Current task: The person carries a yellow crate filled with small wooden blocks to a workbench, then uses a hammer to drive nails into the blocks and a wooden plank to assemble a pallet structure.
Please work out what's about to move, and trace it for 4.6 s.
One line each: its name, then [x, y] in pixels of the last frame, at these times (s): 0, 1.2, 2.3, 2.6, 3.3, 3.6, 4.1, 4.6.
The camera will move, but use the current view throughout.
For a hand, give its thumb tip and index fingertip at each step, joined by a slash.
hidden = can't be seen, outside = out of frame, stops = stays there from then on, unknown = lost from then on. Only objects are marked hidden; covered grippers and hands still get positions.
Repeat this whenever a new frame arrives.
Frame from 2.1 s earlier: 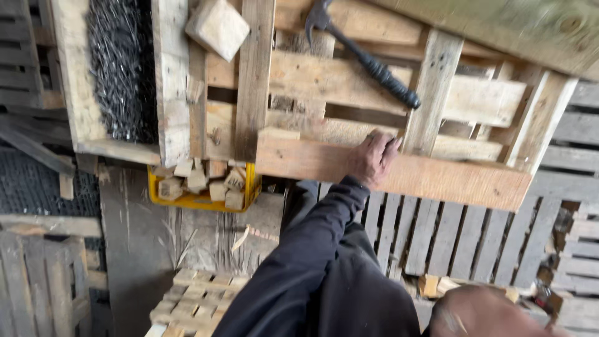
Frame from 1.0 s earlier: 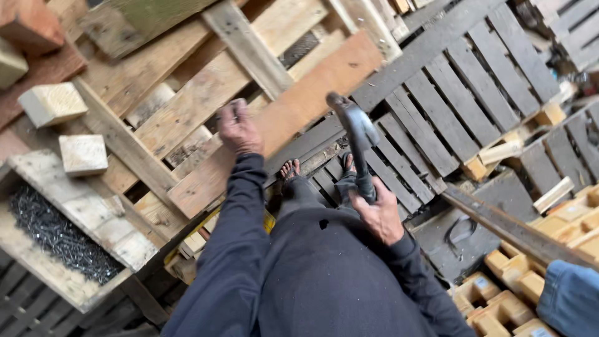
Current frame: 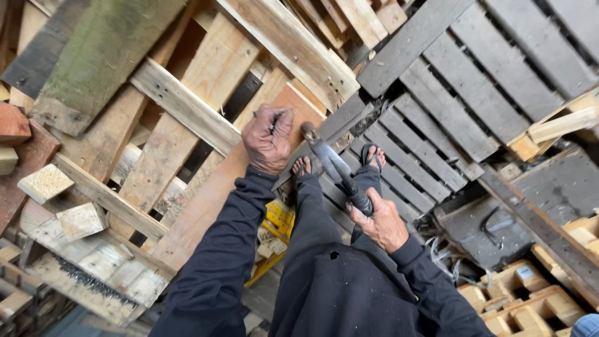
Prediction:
black-handled claw hammer: [341, 176] [393, 177] [405, 186] outside [366, 162] [358, 165] [350, 158] [349, 149]
reddish wooden plank: [234, 178] [234, 178] [232, 181] [233, 179] [226, 178] [218, 183] stops
handful of nails: [273, 122] [292, 107] hidden hidden hidden hidden [242, 118] [262, 114]
left hand: [288, 112]/[285, 111] [308, 96]/[314, 76] [240, 72]/[238, 63] [245, 68]/[245, 61] [224, 69]/[223, 56] [214, 76]/[225, 80] [259, 91]/[258, 97] [279, 97]/[273, 88]
right hand: [351, 208]/[358, 203] [367, 215]/[379, 210] [368, 204]/[379, 202] outside [356, 189]/[367, 181] [360, 208]/[373, 200] [356, 195]/[367, 197] [353, 197]/[365, 193]

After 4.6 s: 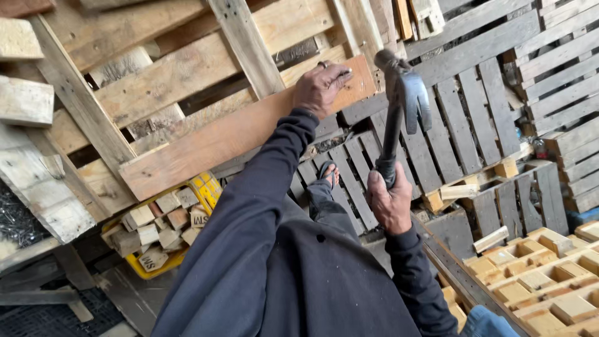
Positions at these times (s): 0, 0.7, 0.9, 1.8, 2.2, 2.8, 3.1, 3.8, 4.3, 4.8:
black-handled claw hammer: [393, 126] [408, 108] outside [480, 76] [371, 120] [335, 137] [335, 161] [261, 57] [266, 65] [266, 65]
reddish wooden plank: [248, 126] [243, 129] [244, 129] [242, 129] [239, 126] [245, 117] [245, 117] [256, 122] [265, 129] [263, 127]
handful of nails: [335, 77] hidden hidden hidden hidden hidden [182, 134] hidden hidden hidden
left hand: [358, 69]/[355, 61] [298, 34]/[297, 40] [297, 35]/[295, 42] [291, 31]/[292, 31] [288, 25]/[286, 28] [218, 108]/[222, 111] [192, 125]/[194, 124] [247, 137]/[223, 106] [254, 161]/[227, 108] [254, 157]/[223, 109]
right hand: [374, 169]/[377, 171] [403, 158]/[401, 165] [543, 187]/[518, 181] [426, 146]/[431, 144] [363, 152]/[365, 160] [333, 170]/[336, 173] [334, 194]/[336, 189] [271, 120]/[273, 118] [244, 143]/[275, 119] [235, 150]/[272, 126]

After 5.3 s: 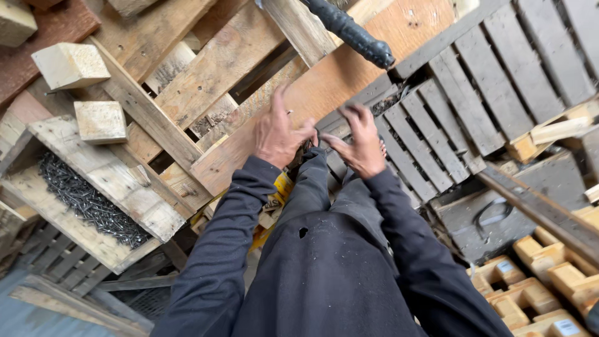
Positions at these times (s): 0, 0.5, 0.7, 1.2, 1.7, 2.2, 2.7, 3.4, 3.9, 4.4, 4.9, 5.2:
black-handled claw hammer: [314, 4] outside [332, 35] [372, 144] [426, 143] [380, 118] [385, 107] [382, 117] [381, 113] [446, 96] [575, 60] [380, 94]
reddish wooden plank: [323, 91] [306, 88] [306, 88] [306, 88] [295, 91] [308, 94] [310, 82] [305, 82] [305, 82] [305, 82] [291, 85] [291, 82]
handful of nails: hidden [301, 184] [317, 188] hidden hidden hidden hidden hidden hidden hidden hidden hidden
left hand: [316, 118]/[283, 74] [291, 156]/[297, 153] [306, 172]/[311, 159] [276, 100]/[278, 103] [253, 83]/[247, 94] [253, 68]/[244, 79] [240, 43]/[235, 50] [309, 71]/[305, 65] [324, 73]/[318, 65] [275, 53]/[251, 21] [211, 64]/[206, 59] [214, 64]/[211, 59]
right hand: [319, 134]/[337, 103] [327, 37]/outside outside [389, 188]/[397, 177] [438, 182]/[443, 172] [399, 161]/[403, 153] [386, 130]/[392, 140] [386, 146]/[393, 153] [389, 150]/[397, 157] [424, 159]/[416, 155] [484, 103]/[461, 66] [398, 112]/[404, 118]

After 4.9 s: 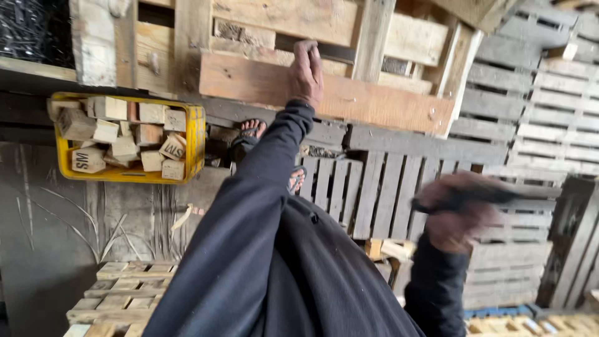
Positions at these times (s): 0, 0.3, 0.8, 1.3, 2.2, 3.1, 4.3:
black-handled claw hammer: [515, 198] [370, 152] [376, 150] [371, 150] [362, 150] [360, 159] [339, 167]
reddish wooden plank: [328, 95] [328, 93] [330, 92] [329, 94] [332, 102] [347, 108] [347, 108]
handful of nails: hidden hidden hidden hidden hidden [299, 145] [322, 94]
left hand: [320, 30]/[318, 24] [315, 32]/[315, 26] [313, 30]/[313, 24] [314, 35]/[314, 35] [335, 20]/[325, 37] [309, 117]/[325, 122] [350, 99]/[346, 101]
right hand: [459, 194]/[452, 170] [368, 172]/[366, 178] [368, 166]/[365, 173] [373, 172]/[372, 172] [352, 161]/[345, 176] [345, 172]/[338, 183] [319, 184]/[312, 194]

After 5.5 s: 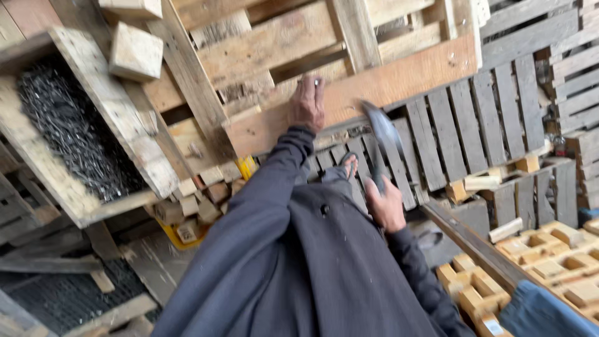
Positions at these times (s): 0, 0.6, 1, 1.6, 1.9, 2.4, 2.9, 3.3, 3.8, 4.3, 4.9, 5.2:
black-handled claw hammer: [377, 157] [402, 136] [378, 158] [382, 158] [589, 217] [540, 202] [368, 148] [355, 16] [335, 22] stops
reddish wooden plank: [354, 96] [349, 97] [348, 97] [346, 97] [345, 100] [344, 100] [347, 101] [335, 98] [307, 103] stops
left hand: [327, 67]/[325, 67] [320, 60]/[315, 61] [319, 62]/[313, 64] [310, 60]/[303, 51] [313, 59]/[311, 60] [314, 58]/[310, 60] [310, 57]/[309, 41] [281, 33]/[284, 39] [196, 151]/[193, 144] [255, 152]/[231, 137] [257, 153]/[227, 108] [253, 152]/[221, 108]
right hand: [373, 178]/[377, 177] [387, 172]/[384, 179] [369, 173]/[371, 180] [376, 176]/[376, 178] outside/[573, 223] [468, 215]/[452, 182] [369, 174]/[373, 175] [371, 50]/[380, 24] [313, 153]/[304, 146] [255, 141]/[254, 98] [249, 146]/[241, 110] [247, 146]/[236, 110]

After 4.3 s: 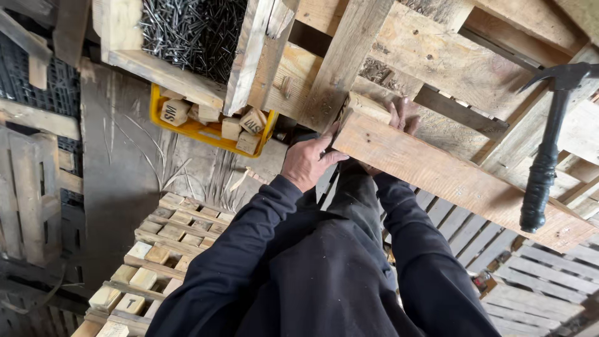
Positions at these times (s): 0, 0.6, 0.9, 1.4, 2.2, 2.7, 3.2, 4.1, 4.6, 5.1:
black-handled claw hammer: [552, 131] [552, 131] [552, 131] [552, 131] [552, 131] [552, 131] [552, 131] [552, 131] [551, 133] [566, 102]
stamped wooden block: [365, 110] [370, 110] [371, 109] [346, 102] [342, 103] [343, 102] [356, 86] [333, 114] stops
handful of nails: hidden hidden hidden [332, 117] [328, 120] [332, 121] hidden hidden [319, 179] [356, 194]
left hand: [349, 157]/[339, 120] [339, 150]/[363, 93] [338, 148]/[360, 88] [348, 117]/[343, 112] [347, 116]/[343, 108] [348, 121]/[342, 102] [342, 116]/[367, 67] [274, 99]/[280, 110] [310, 162]/[318, 157] [352, 174]/[356, 177]
right hand: [347, 137]/[385, 99] [342, 139]/[365, 101] [344, 141]/[364, 98] [330, 148]/[348, 100] [323, 143]/[343, 93] [328, 141]/[349, 90] [325, 135]/[350, 82] [371, 125]/[356, 97] [526, 157]/[554, 138] [533, 141]/[575, 123]

